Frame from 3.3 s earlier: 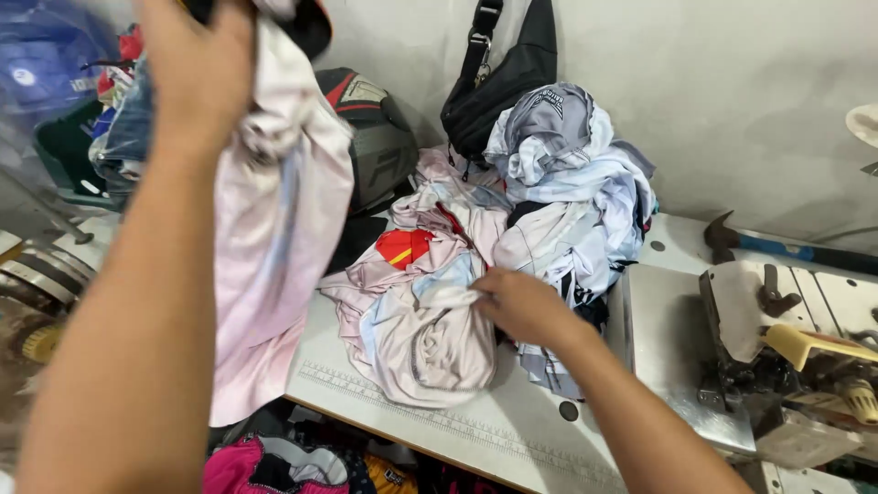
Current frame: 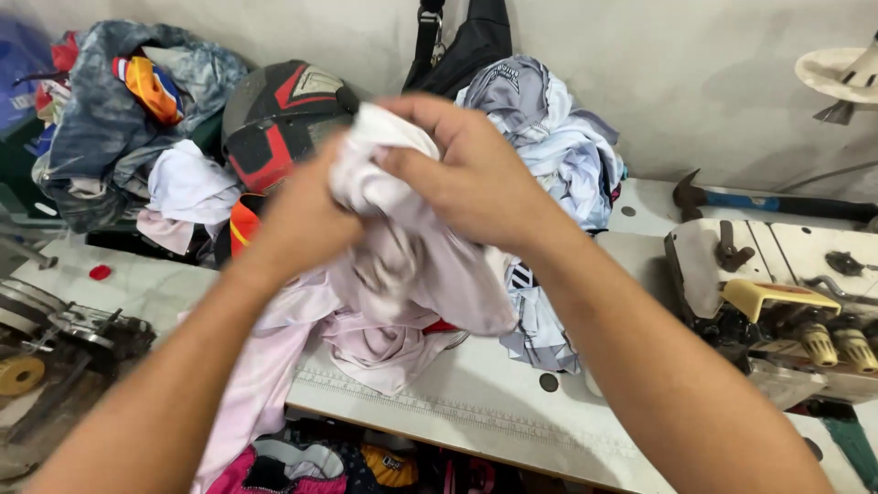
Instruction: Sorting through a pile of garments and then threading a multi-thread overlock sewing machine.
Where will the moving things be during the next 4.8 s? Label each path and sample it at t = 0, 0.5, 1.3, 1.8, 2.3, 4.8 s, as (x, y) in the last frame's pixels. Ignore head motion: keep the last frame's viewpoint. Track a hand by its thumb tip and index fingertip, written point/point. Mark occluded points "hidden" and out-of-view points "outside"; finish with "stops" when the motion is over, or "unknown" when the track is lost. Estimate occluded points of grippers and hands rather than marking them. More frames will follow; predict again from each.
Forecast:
cream-pink jersey with black and orange collar: (412, 254) (372, 261) (342, 267) (309, 249) (274, 273) (345, 275)
grey and white jersey: (521, 107) (521, 107) (521, 107) (521, 107) (517, 106) (597, 67)
right hand: (381, 155)/(363, 116) (428, 272)/(423, 243) (466, 266)/(465, 247) (536, 176)/(538, 159) (539, 143)/(549, 111) unknown

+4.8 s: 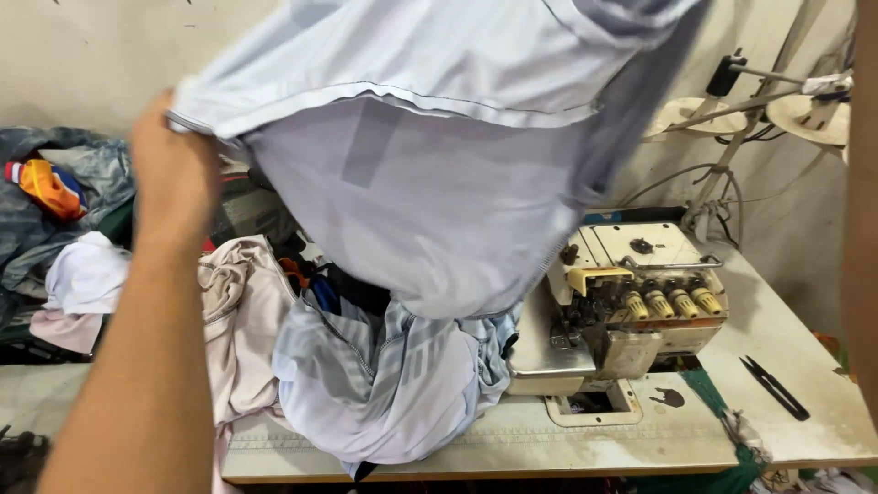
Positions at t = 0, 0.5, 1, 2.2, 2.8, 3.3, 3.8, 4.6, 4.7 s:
grey and white jersey: (439, 137) (427, 199) outside outside outside outside outside hidden hidden
light blue jersey with black trim: (384, 384) (384, 384) (384, 384) (384, 384) (402, 357) (303, 254) (382, 258) (406, 377) (409, 374)

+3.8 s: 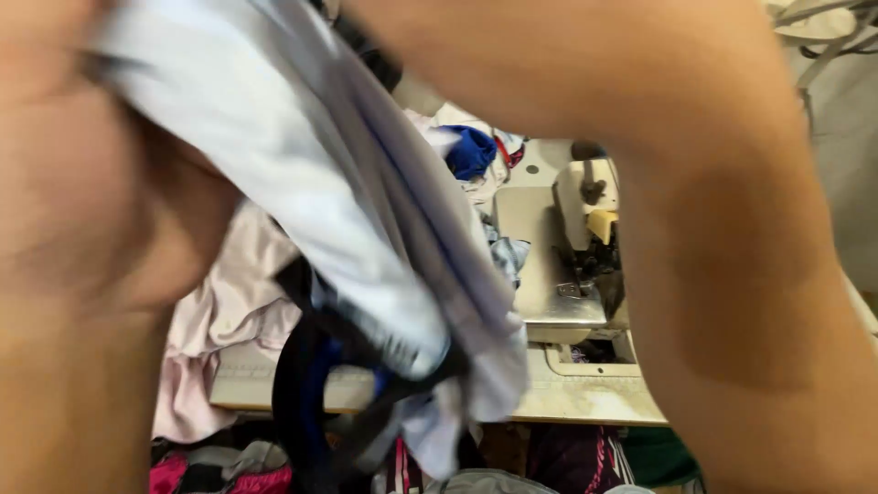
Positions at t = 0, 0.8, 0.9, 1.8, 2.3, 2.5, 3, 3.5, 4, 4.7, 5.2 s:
light blue jersey with black trim: (350, 233) (402, 337) (406, 332) (405, 329) (437, 357) (460, 347) (454, 382) (348, 191) (399, 263) (421, 255) (414, 268)
left hand: outside (380, 193)/(384, 185) (405, 201)/(436, 174) (405, 247)/(438, 231) (456, 300)/(449, 307) (525, 370)/(534, 329) (415, 366)/(424, 355) (464, 158)/(453, 156) (574, 315)/(578, 310) (582, 290)/(580, 282) (577, 290)/(567, 288)
right hand: (463, 134)/outside (486, 283)/(483, 243) (473, 288)/(471, 256) (467, 245)/(445, 251) (510, 333)/(511, 344) (541, 301)/(534, 319) (503, 380)/(501, 375) (451, 185)/(427, 168) (562, 372)/(551, 376) (605, 337)/(589, 312) (580, 394)/(593, 406)

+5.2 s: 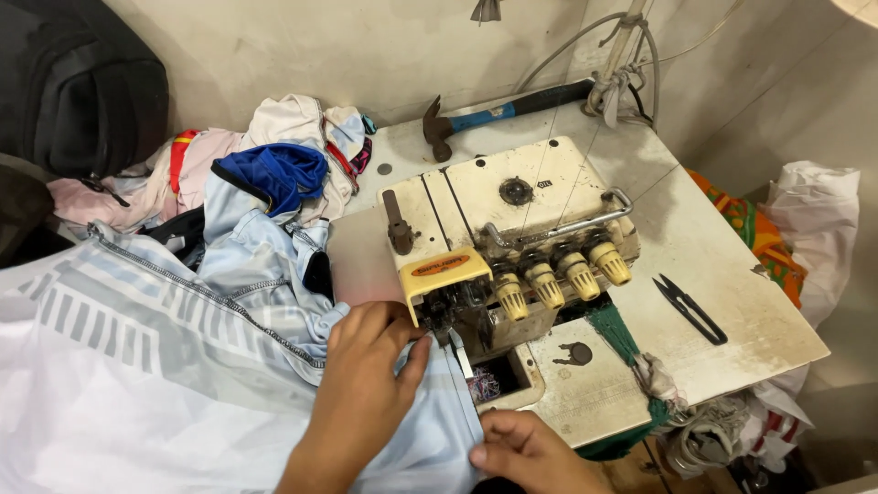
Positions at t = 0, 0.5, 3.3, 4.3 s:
light blue jersey with black trim: (206, 384) (213, 387) (249, 445) (277, 411)
left hand: (429, 342)/(420, 339) (424, 336)/(416, 333) (424, 397)/(425, 362) (429, 394)/(429, 360)
right hand: (470, 454)/(489, 462) (476, 462)/(486, 484) unknown

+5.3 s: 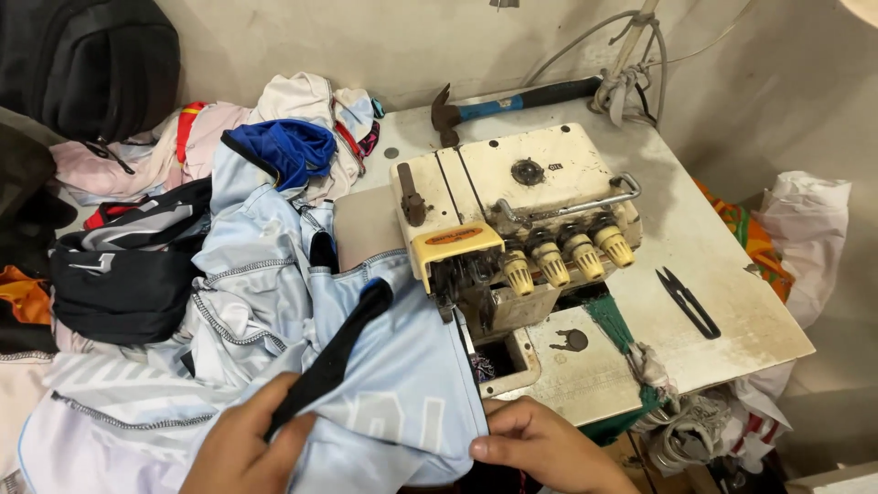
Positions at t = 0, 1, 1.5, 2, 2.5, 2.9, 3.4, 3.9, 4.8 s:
light blue jersey with black trim: (309, 398) (336, 387) (342, 362) (334, 353) (322, 358) (324, 409) (327, 402) (333, 401) outside
black thread snips: (689, 303) (689, 303) (689, 303) (689, 303) (689, 311) (671, 333) (406, 360) (681, 317) (680, 331)
left hand: (306, 420)/(314, 390) (318, 394)/(333, 367) (297, 343)/(270, 296) (440, 366)/(447, 349) (410, 317)/(424, 306) (375, 368)/(367, 305) (388, 386)/(368, 352) outside/(432, 458) outside
right hand: (468, 446)/(493, 464) (450, 409)/(452, 405) (462, 375)/(464, 368) (487, 364)/(488, 358) (670, 321)/(688, 291) (693, 355)/(671, 348) (415, 382)/(408, 338) (658, 329)/(670, 301) outside

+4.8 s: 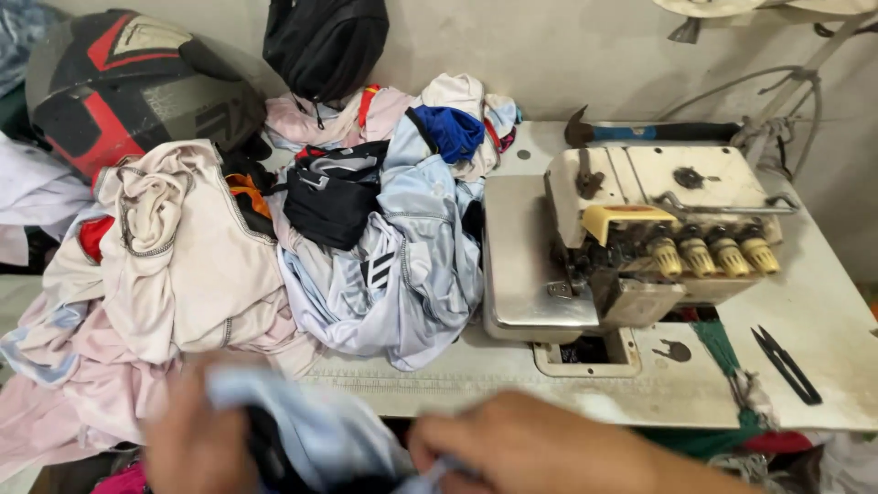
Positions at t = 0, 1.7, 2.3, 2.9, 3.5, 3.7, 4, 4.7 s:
light blue jersey with black trim: (322, 439) (377, 266) (396, 270) (420, 267) (391, 290) (420, 273) (430, 270) (433, 276)
left hand: (252, 389)/(269, 371) (507, 318)/(523, 318) (547, 318)/(572, 303) (564, 287)/(565, 272) (528, 442)/(516, 443) (473, 329)/(462, 298) (502, 300)/(497, 269) (452, 242)/(441, 224)
right hand: (441, 473)/(428, 461) (535, 444)/(500, 387) (566, 387)/(569, 349) (568, 380)/(579, 350) (562, 406)/(549, 392) (585, 453)/(585, 436) (578, 441)/(570, 436) (565, 411)/(562, 416)

